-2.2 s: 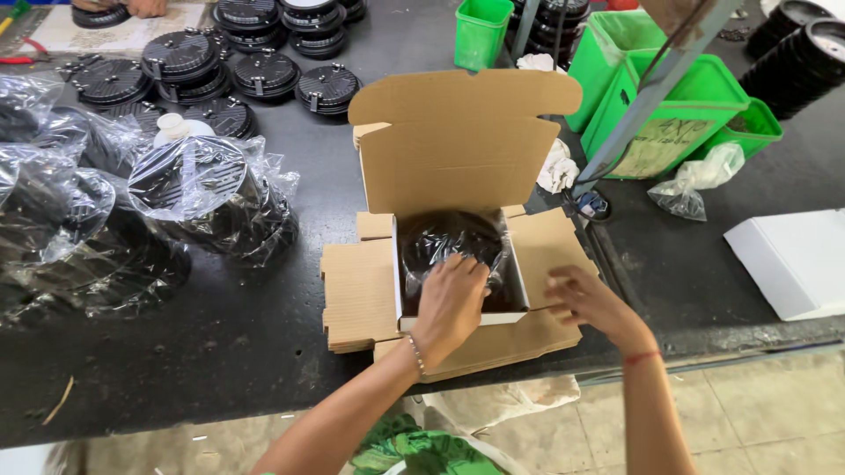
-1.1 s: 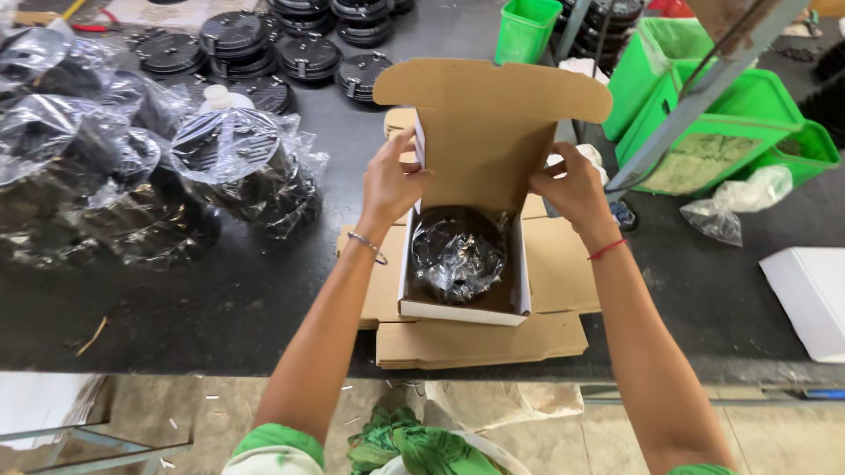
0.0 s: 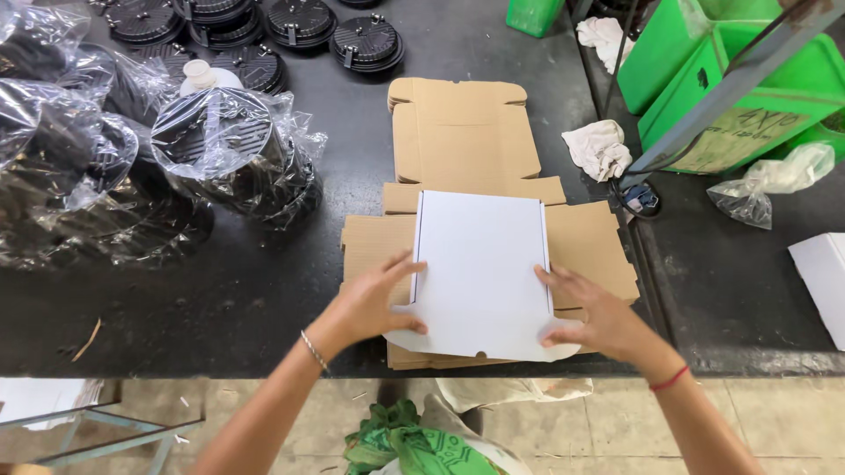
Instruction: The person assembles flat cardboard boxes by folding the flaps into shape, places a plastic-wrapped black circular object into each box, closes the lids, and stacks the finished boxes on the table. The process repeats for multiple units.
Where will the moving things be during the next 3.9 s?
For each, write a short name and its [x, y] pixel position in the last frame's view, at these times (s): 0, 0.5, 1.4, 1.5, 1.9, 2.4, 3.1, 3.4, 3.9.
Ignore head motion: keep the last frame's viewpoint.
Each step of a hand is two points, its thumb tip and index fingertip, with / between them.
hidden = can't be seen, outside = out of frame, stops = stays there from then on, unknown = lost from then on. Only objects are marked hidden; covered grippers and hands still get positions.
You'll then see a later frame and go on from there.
white cardboard box with brown interior: [481, 273] [488, 258] [493, 189] [495, 189] [498, 191] [498, 201] [495, 203] [728, 271] outside
left hand: [421, 325]/[421, 266] [415, 283]/[400, 217] [447, 100]/[424, 126] [447, 99]/[424, 126] [449, 118]/[440, 120] [429, 204]/[433, 166] [455, 223]/[454, 160] [661, 295]/[688, 218] [841, 349]/outside
right hand: [544, 339]/[537, 269] [560, 298]/[559, 246] [596, 140]/[593, 138] [593, 139]/[589, 137] [590, 168]/[592, 139] [574, 228]/[587, 187] [606, 289]/[617, 268] [676, 396]/[670, 389] outside

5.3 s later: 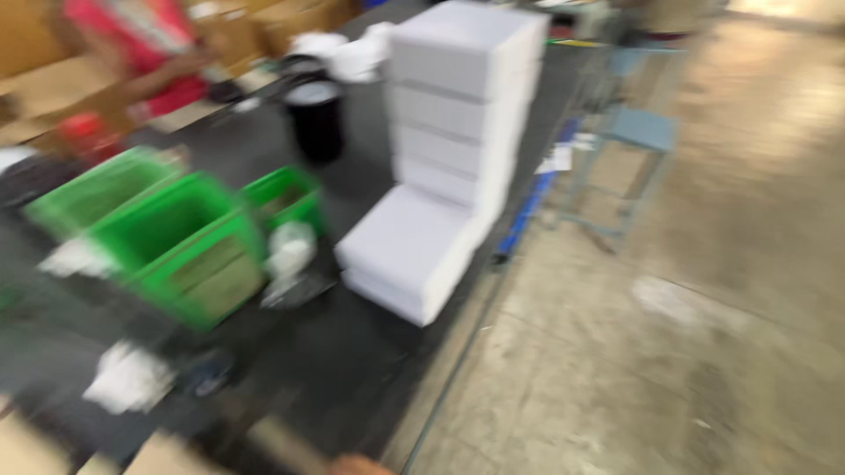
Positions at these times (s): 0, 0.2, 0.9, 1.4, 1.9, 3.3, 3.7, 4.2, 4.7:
right hand: outside/[333, 430] outside/[259, 443] [240, 440]/[237, 422] [285, 414]/[284, 413] outside outside outside outside outside

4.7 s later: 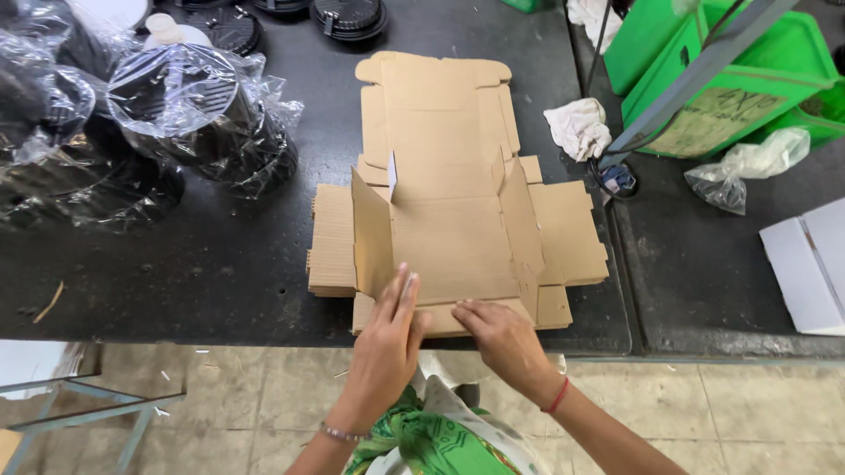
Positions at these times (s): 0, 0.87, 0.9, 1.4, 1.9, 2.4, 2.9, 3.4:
foldable brown and white cardboard box blank: [449, 244] [464, 234] [463, 233] [459, 238] [458, 242] [461, 242] [443, 243] [432, 242]
left hand: [423, 320]/[412, 281] [363, 164]/[396, 168] [362, 166]/[391, 169] [351, 199]/[383, 190] [382, 221]/[381, 194] [415, 225]/[383, 189] [371, 238]/[360, 217] [362, 258]/[344, 218]
right hand: [473, 327]/[458, 307] [478, 304]/[473, 295] [476, 303]/[470, 293] [455, 312]/[410, 273] [456, 311]/[410, 286] [437, 311]/[448, 305] [426, 320]/[437, 303] [416, 313]/[423, 298]

